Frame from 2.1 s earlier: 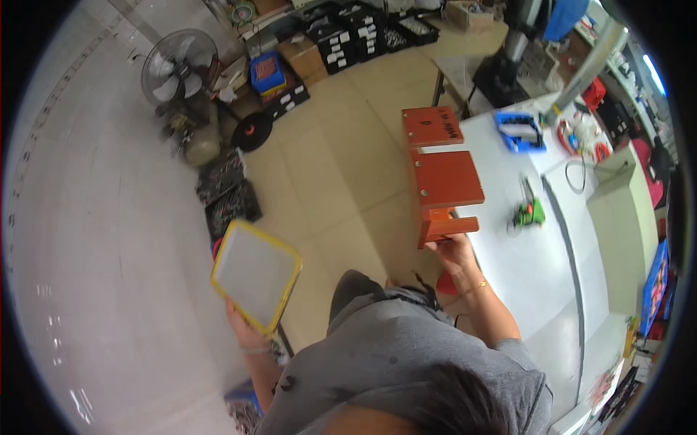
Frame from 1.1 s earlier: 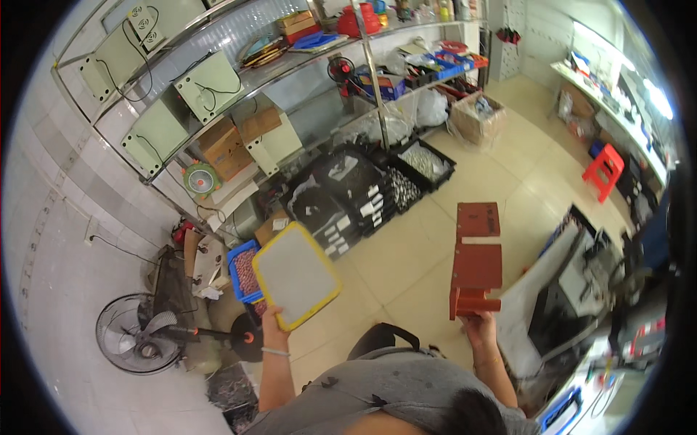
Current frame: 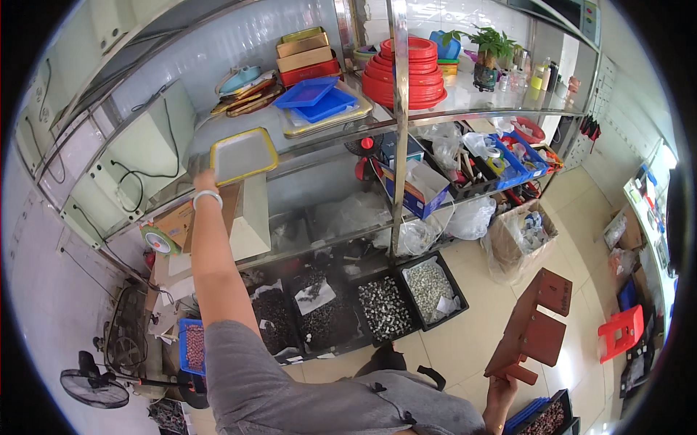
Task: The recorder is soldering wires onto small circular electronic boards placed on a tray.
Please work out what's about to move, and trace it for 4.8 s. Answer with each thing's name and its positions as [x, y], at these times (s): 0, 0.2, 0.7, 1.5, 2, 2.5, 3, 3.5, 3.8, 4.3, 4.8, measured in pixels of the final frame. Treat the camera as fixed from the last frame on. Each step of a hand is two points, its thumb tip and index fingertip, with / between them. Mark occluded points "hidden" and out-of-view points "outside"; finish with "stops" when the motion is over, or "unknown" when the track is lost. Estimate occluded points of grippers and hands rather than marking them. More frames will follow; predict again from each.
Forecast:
yellow-rimmed tray: [243, 157] [250, 142] [274, 125] [274, 125] [274, 125] [270, 158] [313, 105] [330, 123] [317, 128] [317, 128] hidden
reddish-brown fixture: [531, 326] [533, 310] [527, 284] [521, 271] [518, 271] [498, 257] [514, 278] [537, 302] [534, 275] [492, 191] [455, 169]
nested blue plastic trays: [314, 98] [314, 98] [313, 101] [328, 102] [266, 101] [244, 156] [291, 95] [324, 111] [310, 118] stops
left hand: [210, 168]/[211, 168] [225, 154]/[221, 146] [339, 108]/[336, 106] [358, 107]/[357, 101] [274, 121]/[276, 111] [249, 186]/[245, 172] [295, 116]/[286, 104] [322, 121]/[312, 114] [354, 225]/[347, 222] [433, 379]/[432, 383] [517, 322]/[514, 330]
right hand: [510, 377]/[513, 360] [518, 355]/[519, 341] [515, 327]/[514, 318] [520, 305]/[516, 297] [514, 301]/[510, 291] [498, 300]/[495, 290] [505, 313]/[506, 305] [540, 331]/[540, 324] [551, 296]/[548, 289] [505, 203]/[502, 197] [463, 194]/[461, 189]

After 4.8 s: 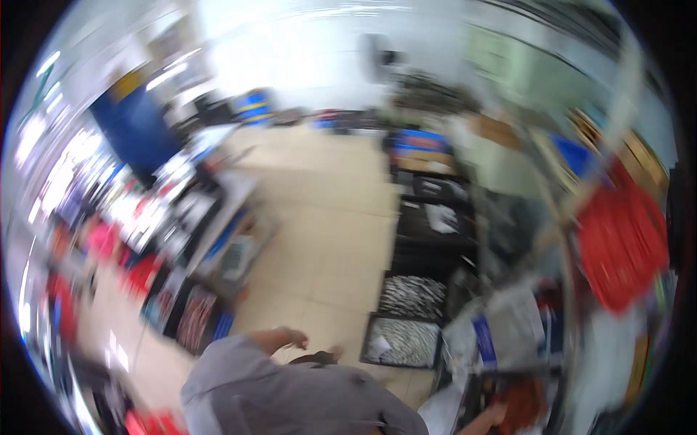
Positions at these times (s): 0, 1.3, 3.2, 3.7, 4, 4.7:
left hand: [309, 351]/[307, 346] [200, 426]/[205, 428] [60, 282]/[62, 283] [64, 253]/[65, 253] [67, 239]/[67, 239] [65, 235]/[66, 234]
right hand: [486, 397]/[493, 403] [208, 322]/[210, 324] [56, 303]/[56, 305] [60, 279]/[61, 280] [63, 265]/[63, 266] [81, 231]/[81, 232]

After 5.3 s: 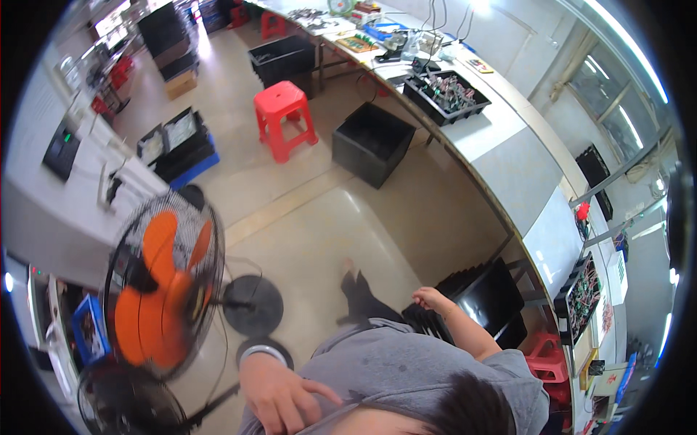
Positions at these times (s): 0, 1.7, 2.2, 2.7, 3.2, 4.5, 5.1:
red plastic stool: [284, 117] [284, 117] [284, 117] [284, 117] [284, 117] [284, 117] [295, 108]
left hand: outside outside outside outside outside [300, 66]/[301, 66] [297, 69]/[300, 69]
right hand: [412, 294]/[412, 297] [330, 67]/[329, 69] [346, 129]/[349, 131] [286, 50]/[284, 51] [342, 85]/[343, 88] [320, 89]/[320, 93] [312, 81]/[312, 85]

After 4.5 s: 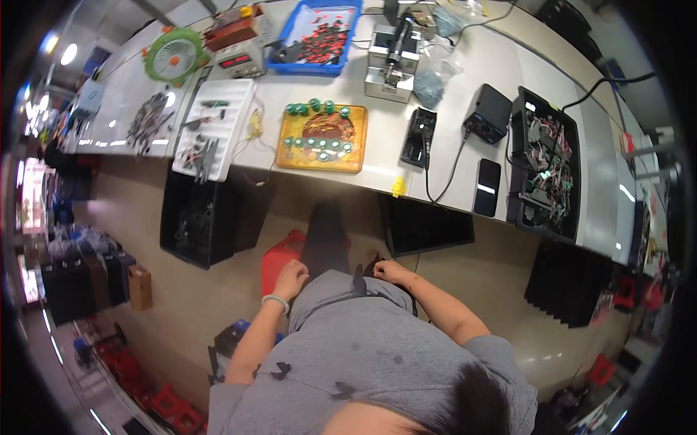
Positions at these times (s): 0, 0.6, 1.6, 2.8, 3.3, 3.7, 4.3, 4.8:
red plastic stool: [283, 261] [306, 241] hidden [324, 210] [324, 210] hidden hidden hidden
thin solder wire: hidden hidden hidden hidden [175, 161] [133, 155] [257, 169] [248, 154]
left hand: [309, 278]/[307, 272] [264, 232]/[263, 219] [277, 196]/[279, 186] [267, 208]/[269, 199] [171, 170]/[168, 171] [136, 160]/[140, 158] [243, 179]/[242, 172] [269, 161]/[268, 161]
right hand: [376, 277]/[377, 275] [313, 234]/[316, 235] [346, 195]/[354, 189] [348, 219]/[350, 210] [345, 208]/[347, 202] [305, 216]/[304, 209] [274, 185]/[275, 185] [384, 167]/[384, 166]

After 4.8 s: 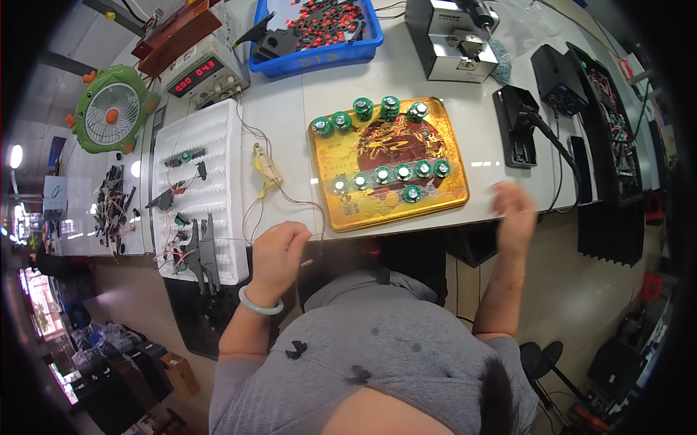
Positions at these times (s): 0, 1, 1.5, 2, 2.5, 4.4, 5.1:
black soldering iron: [541, 128] [530, 190] [453, 192] [451, 186] [407, 198] [396, 194] [395, 195]
thin solder wire: [267, 238] [316, 220] [293, 215] [299, 218] [295, 217] hidden [299, 218]
left hand: [311, 237]/[307, 239] [341, 226]/[337, 223] [330, 211]/[324, 215] [339, 217]/[330, 221] [328, 215]/[322, 223] unknown
right hand: [503, 191]/[499, 188] [563, 195]/[545, 181] [469, 193]/[466, 181] [463, 185]/[459, 178] [417, 198]/[419, 187] [402, 196]/[408, 185] [400, 196]/[407, 185]

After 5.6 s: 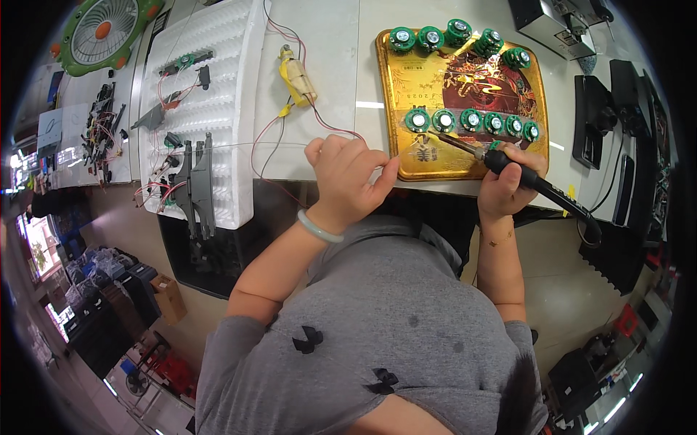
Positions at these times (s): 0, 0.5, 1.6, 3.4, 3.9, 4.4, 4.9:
black soldering iron: [502, 164] [490, 160] [490, 161] [510, 164] [509, 164] [516, 170] [503, 163]
thin solder wire: [343, 150] hidden [345, 147] hidden [373, 135] [365, 135] hidden
right hand: [510, 169]/[511, 151] [492, 164]/[497, 150] [490, 165]/[496, 150] [517, 163]/[515, 155] [515, 163]/[517, 153] [521, 169]/[520, 157] [500, 170]/[507, 153]

